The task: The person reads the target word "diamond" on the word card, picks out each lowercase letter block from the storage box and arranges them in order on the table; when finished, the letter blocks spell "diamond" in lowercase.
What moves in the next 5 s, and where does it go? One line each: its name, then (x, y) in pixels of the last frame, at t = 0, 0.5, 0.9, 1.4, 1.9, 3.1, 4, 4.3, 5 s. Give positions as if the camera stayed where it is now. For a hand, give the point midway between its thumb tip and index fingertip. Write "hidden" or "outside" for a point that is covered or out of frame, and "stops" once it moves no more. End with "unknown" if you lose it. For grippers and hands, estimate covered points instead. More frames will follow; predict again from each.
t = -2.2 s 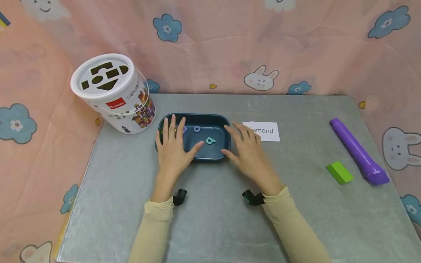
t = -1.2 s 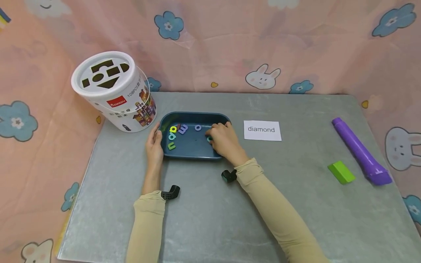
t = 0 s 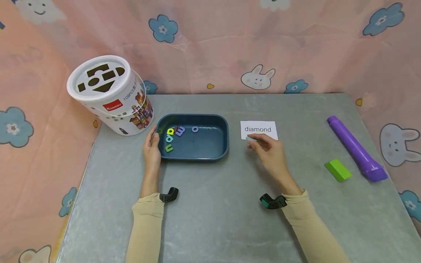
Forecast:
teal letter d: (250, 139) (246, 153) (240, 152) (236, 152) hidden (237, 151) stops
red letter i: (175, 129) (175, 129) (175, 129) (175, 129) (175, 129) (175, 130) (206, 137) (231, 134) (245, 150)
right hand: (253, 141) (249, 148) (246, 148) (243, 148) (230, 134) (184, 138) (211, 138) (236, 135) (249, 148)

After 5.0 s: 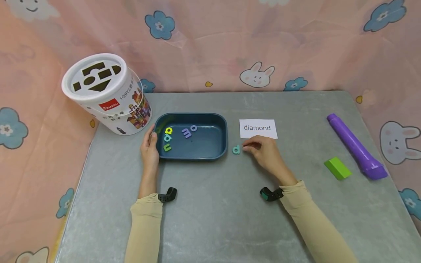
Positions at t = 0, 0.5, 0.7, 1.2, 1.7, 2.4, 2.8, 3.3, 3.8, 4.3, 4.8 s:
yellow letter a: (168, 131) (168, 131) (168, 131) (168, 131) (168, 131) (170, 132) (169, 133) (181, 143) (216, 136) (246, 144) (249, 149)
right hand: (249, 147) (247, 147) (247, 147) (222, 134) (182, 141) (178, 141) (179, 140) (188, 144) (220, 135) (250, 145) (254, 150)

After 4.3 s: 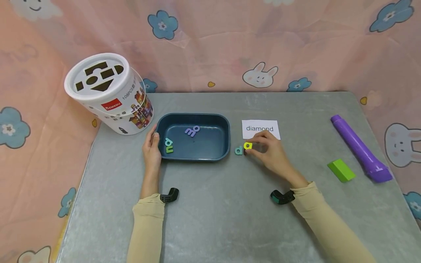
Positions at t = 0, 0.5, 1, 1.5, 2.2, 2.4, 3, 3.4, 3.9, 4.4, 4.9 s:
purple letter m: (190, 132) (190, 132) (190, 132) (190, 132) (192, 134) (193, 134) (195, 136) (223, 133) (253, 140) (263, 146) (261, 151)
right hand: (253, 146) (256, 151) (239, 139) (204, 141) (191, 138) (194, 137) (198, 137) (224, 135) (256, 142) (270, 145) (268, 149)

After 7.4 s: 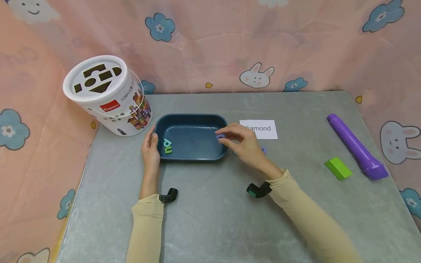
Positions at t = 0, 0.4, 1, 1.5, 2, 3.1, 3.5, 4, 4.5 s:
purple letter o: (220, 137) (253, 141) (271, 149) stops
green letter n: (168, 150) (168, 150) (168, 150) (168, 150) (168, 150) (168, 151) (180, 151) (197, 146) (224, 137)
right hand: (224, 138) (256, 143) (275, 150) (273, 149) (240, 143) (176, 152) (184, 153) (198, 139) (228, 139)

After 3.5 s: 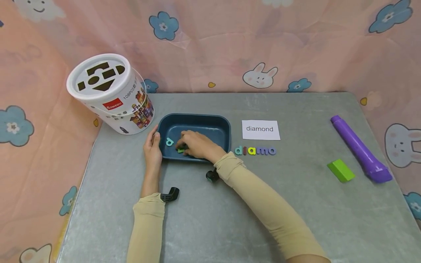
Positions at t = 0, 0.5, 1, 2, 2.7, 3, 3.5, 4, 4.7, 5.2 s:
green letter n: (182, 150) (198, 145) (226, 137) (282, 149) stops
teal letter d: (170, 142) (170, 142) (170, 142) (170, 142) (170, 142) (170, 142) (170, 142) (169, 142) (202, 141) (246, 140)
right hand: (185, 152) (200, 139) (230, 139) (287, 149) (272, 140) (221, 140) (184, 146) (178, 148) (207, 143) (249, 141)

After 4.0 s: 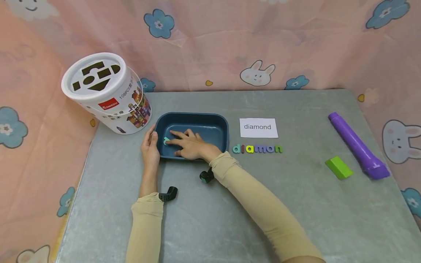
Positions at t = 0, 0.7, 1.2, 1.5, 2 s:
teal letter d: (166, 141) (200, 140) (243, 138) (282, 137) (288, 148)
right hand: (175, 148) (205, 142) (246, 140) (284, 137) (292, 144)

